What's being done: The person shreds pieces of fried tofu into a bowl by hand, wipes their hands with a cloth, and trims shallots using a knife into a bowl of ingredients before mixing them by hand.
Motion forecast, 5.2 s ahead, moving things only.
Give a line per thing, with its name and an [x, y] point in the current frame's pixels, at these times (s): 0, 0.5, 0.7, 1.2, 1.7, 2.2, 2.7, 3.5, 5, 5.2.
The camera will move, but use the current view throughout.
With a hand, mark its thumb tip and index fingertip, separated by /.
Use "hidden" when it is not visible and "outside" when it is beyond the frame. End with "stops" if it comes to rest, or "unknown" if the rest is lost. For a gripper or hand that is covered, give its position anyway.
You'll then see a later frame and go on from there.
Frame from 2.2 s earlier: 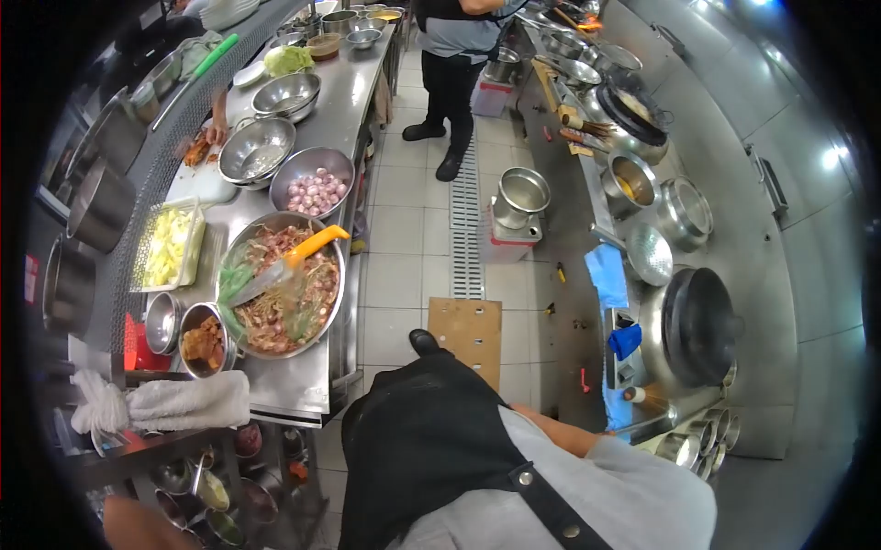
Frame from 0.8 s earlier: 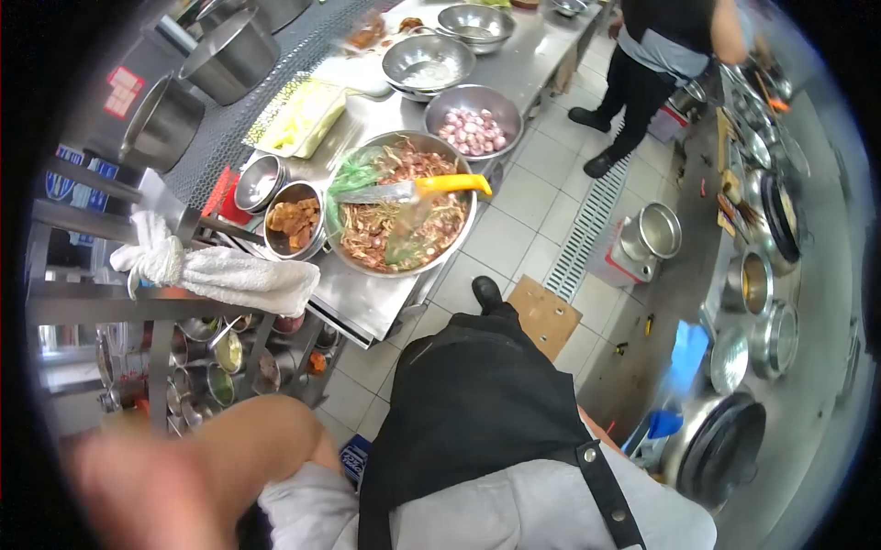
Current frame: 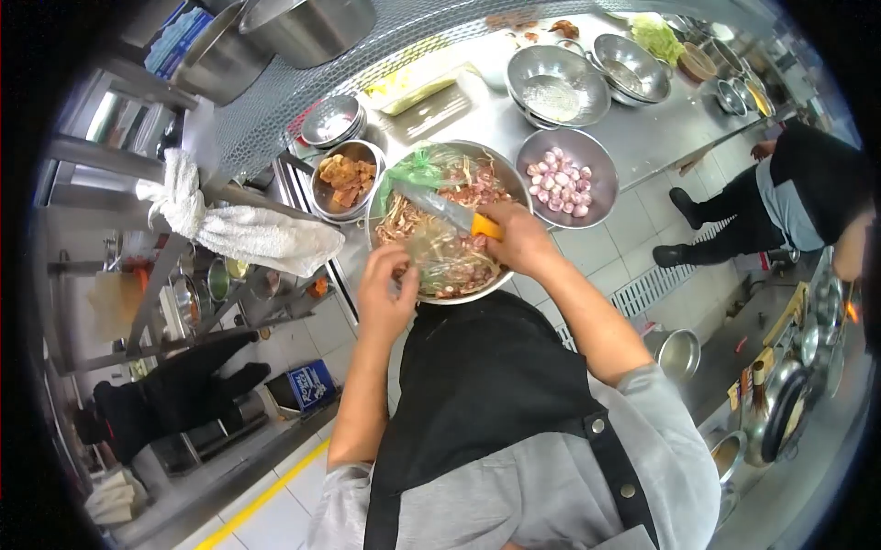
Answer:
yellow-handled knife: [458, 216] [481, 196] [493, 191] [487, 193] [487, 193] [478, 202] [463, 196] [460, 204] [442, 195] [442, 206]
shallot: hidden hidden hidden hidden [398, 237] [392, 219] [445, 225] [452, 234] [438, 229] [438, 237]
left hand: [410, 265]/[405, 256] [411, 246]/[409, 236] [424, 223]/[422, 208] [425, 216]/[422, 193] [405, 241]/[398, 229] [390, 222]/[387, 204] [426, 224]/[440, 206] [436, 232]/[446, 218] [425, 232]/[436, 209] [425, 239]/[438, 217]
right hand: [487, 234]/[480, 211] [503, 235]/[504, 211] [505, 237]/[509, 216] [492, 224]/[498, 214] [495, 220]/[499, 217] [494, 236]/[492, 220] [455, 238]/[462, 202] [449, 244]/[455, 215] [439, 240]/[448, 194] [437, 248]/[445, 204]

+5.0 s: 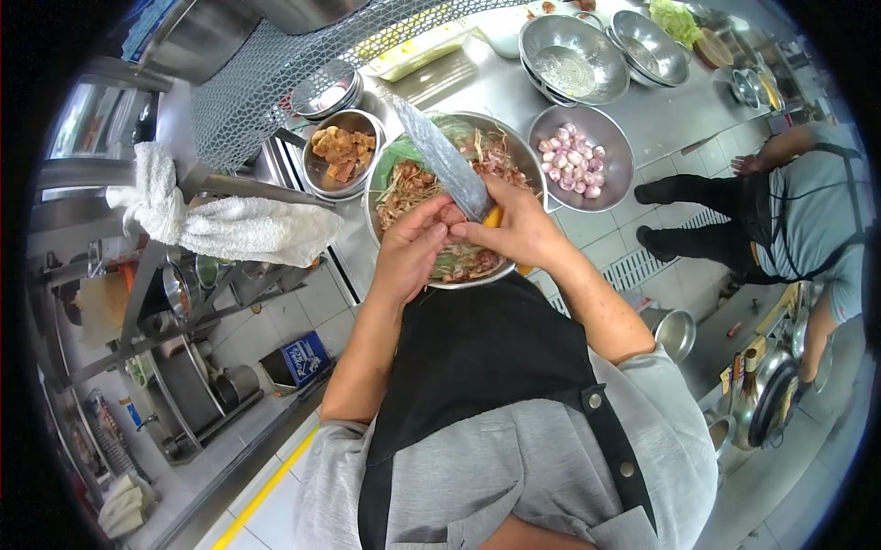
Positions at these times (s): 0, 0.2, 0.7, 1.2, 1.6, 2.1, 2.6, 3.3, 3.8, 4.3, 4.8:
yellow-handled knife: [461, 181] [460, 193] [462, 196] [455, 203] [465, 194] [458, 179] [445, 192] [450, 191] [459, 193] [439, 196] [451, 183]
shallot: [453, 216] [452, 224] [458, 228] [449, 230] [423, 209] [429, 213] [440, 220] [440, 219] [423, 216] [435, 224] [439, 213]
left hand: [439, 220]/[449, 193] [438, 226]/[452, 201] [445, 227]/[459, 212] [445, 220]/[452, 202] [410, 212]/[414, 187] [424, 220]/[419, 196] [437, 231]/[427, 206] [450, 228]/[433, 204] [426, 227]/[420, 195] [437, 232]/[429, 201] [434, 227]/[430, 191]
right hand: [455, 230]/[463, 176] [453, 238]/[459, 186] [456, 236]/[465, 204] [456, 236]/[470, 220] [474, 231]/[488, 207] [462, 210]/[474, 185] [449, 223]/[454, 204] [459, 219]/[463, 202] [470, 225]/[475, 201] [449, 226]/[450, 202] [458, 222]/[459, 185]

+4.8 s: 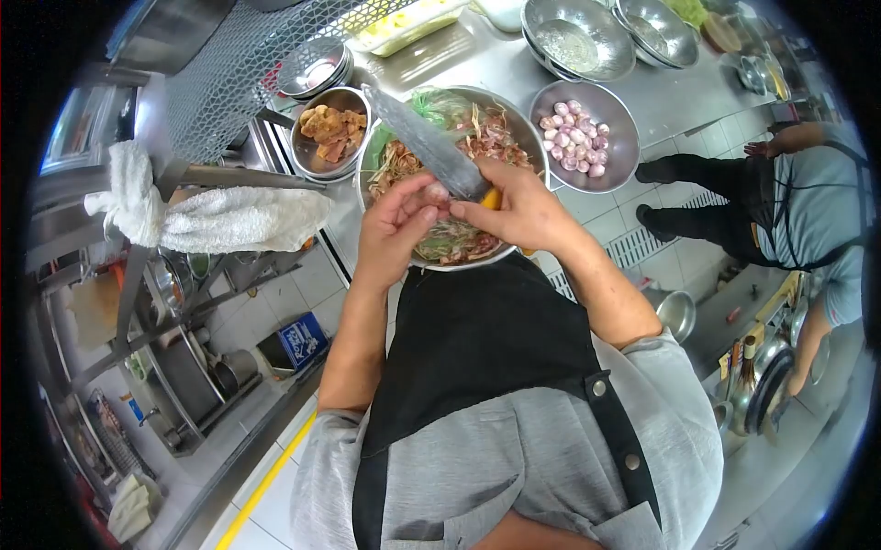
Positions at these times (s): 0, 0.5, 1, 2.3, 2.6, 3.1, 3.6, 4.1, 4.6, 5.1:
yellow-handled knife: [449, 164] [437, 180] [449, 166] [446, 178] [447, 174] [462, 159] [439, 165] [457, 168] [445, 172] [571, 112]
shallot: [436, 195] [436, 207] [442, 200] [440, 206] [441, 206] [421, 192] [431, 201] [420, 191] [448, 211] hidden
left hand: [430, 210]/[426, 172] [432, 215]/[432, 192] [434, 211]/[434, 181] [442, 218]/[428, 193] [449, 213]/[435, 187] [429, 204]/[415, 176] [431, 214]/[426, 179] [410, 188]/[416, 174] [435, 196]/[437, 198] [419, 210]/[413, 190]
right hand: [457, 206]/[457, 166] [446, 214]/[451, 193] [451, 203]/[455, 176] [456, 206]/[466, 191] [458, 200]/[465, 192] [468, 196]/[478, 186] [442, 205]/[454, 178] [463, 203]/[472, 173] [454, 217]/[460, 168] [558, 141]/[573, 122]

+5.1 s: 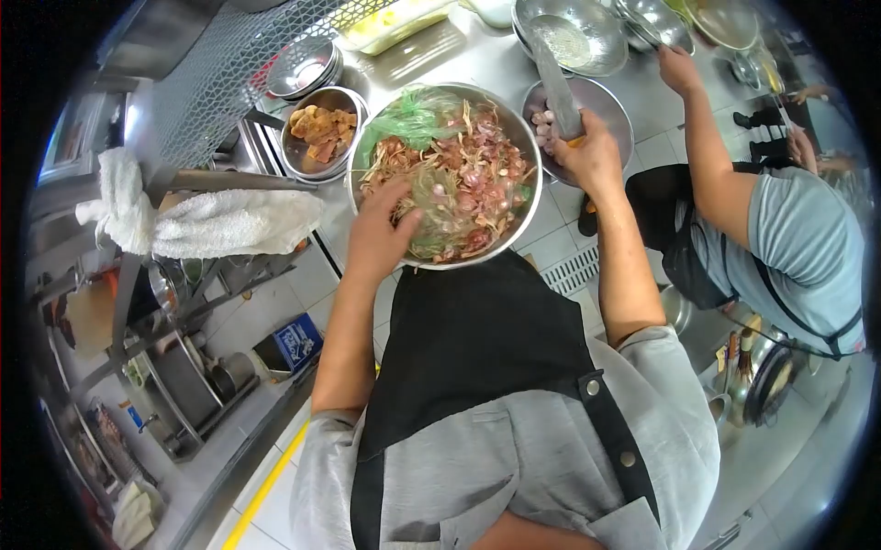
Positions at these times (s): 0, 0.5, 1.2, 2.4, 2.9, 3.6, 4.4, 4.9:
yellow-handled knife: [563, 107] [517, 149] [513, 151] [449, 163] [441, 180] [446, 169] [460, 155] [445, 168]
shallot: hidden hidden [390, 176] [425, 200] [433, 213] [436, 207] [419, 177] [439, 207]
left hand: [411, 209]/[404, 189] [407, 150]/[402, 144] [390, 180]/[383, 165] [398, 190]/[412, 168] [414, 204]/[426, 188] [414, 193]/[422, 176] [404, 191]/[408, 163] [422, 207]/[428, 184]
right hand: [551, 136]/[565, 117] [507, 180]/[516, 157] [510, 180]/[522, 153] [445, 214]/[445, 162] [432, 230]/[432, 181] [452, 204]/[459, 178] [466, 190]/[477, 163] [441, 218]/[447, 167]

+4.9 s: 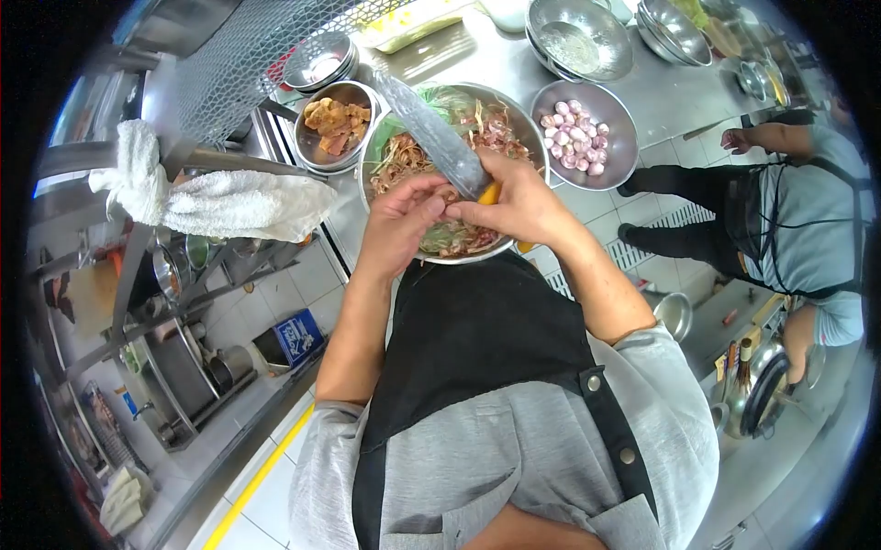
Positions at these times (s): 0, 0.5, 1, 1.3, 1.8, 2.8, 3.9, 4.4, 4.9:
yellow-handled knife: [457, 161] [461, 171] [460, 171] [472, 159] [477, 134] [446, 167] [524, 168] [527, 158] [481, 167]
shallot: [449, 198] [457, 208] [456, 209] [460, 198] [439, 182] [452, 201] hidden hidden hidden
thin green plastic bag: [446, 236] [446, 236] [446, 236] [446, 236] [446, 236] [446, 236] [446, 236] [454, 219] [430, 244]
left hand: [433, 198]/[439, 176] [445, 202]/[453, 201] [459, 212]/[466, 204] [452, 200]/[452, 176] [430, 181]/[441, 170] [437, 188]/[456, 187] [568, 110]/[573, 77] [418, 180]/[409, 178] [443, 229]/[447, 212]
right hand: [451, 208]/[459, 160] [454, 218]/[453, 180] [462, 209]/[459, 194] [462, 190]/[463, 186] [464, 164]/[474, 150] [451, 203]/[454, 177] [518, 187]/[524, 163] [514, 185]/[528, 161] [486, 201]/[498, 164]

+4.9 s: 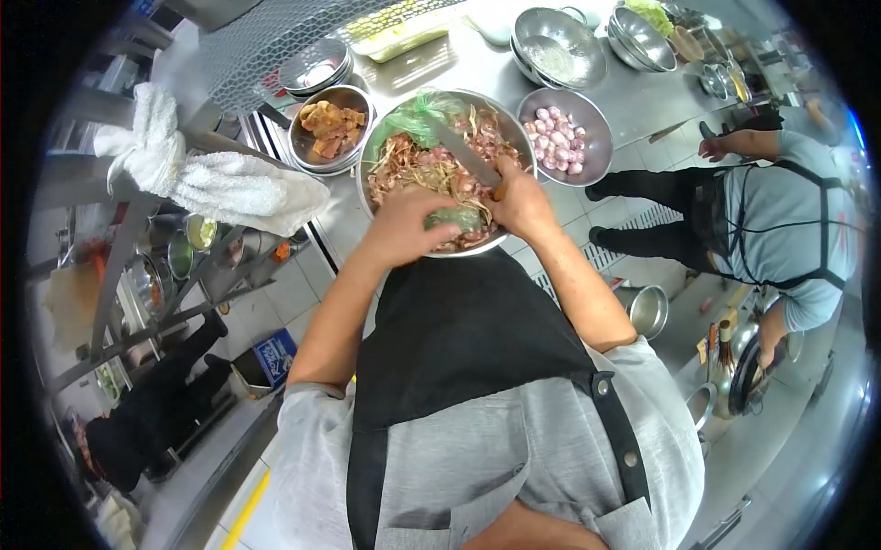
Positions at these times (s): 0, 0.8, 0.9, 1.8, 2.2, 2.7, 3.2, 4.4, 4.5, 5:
yellow-handled knife: [476, 165] [490, 171] [490, 169] [484, 162] [469, 159] [467, 161] [452, 174] [456, 161] [462, 155] [460, 162]
shallot: hidden hidden hidden [413, 177] [438, 187] [451, 196] [445, 204] [440, 183] [439, 181] [448, 195]
thin green plastic bag: [454, 220] [435, 227] stops
left hand: [446, 221]/[449, 205] [441, 199]/[450, 169] [436, 192]/[439, 165] [417, 183]/[423, 154] [432, 198]/[434, 163] [437, 206]/[447, 176] [448, 208]/[454, 185] [429, 179]/[434, 157] [427, 183]/[437, 159] [432, 193]/[447, 174]
right hand: [482, 196]/[492, 162] [486, 201]/[502, 170] [486, 201]/[503, 169] [475, 194]/[480, 176] [452, 204]/[456, 164] [446, 206]/[454, 174] [450, 209]/[454, 189] [444, 208]/[456, 164] [448, 203]/[460, 155] [452, 204]/[459, 162]

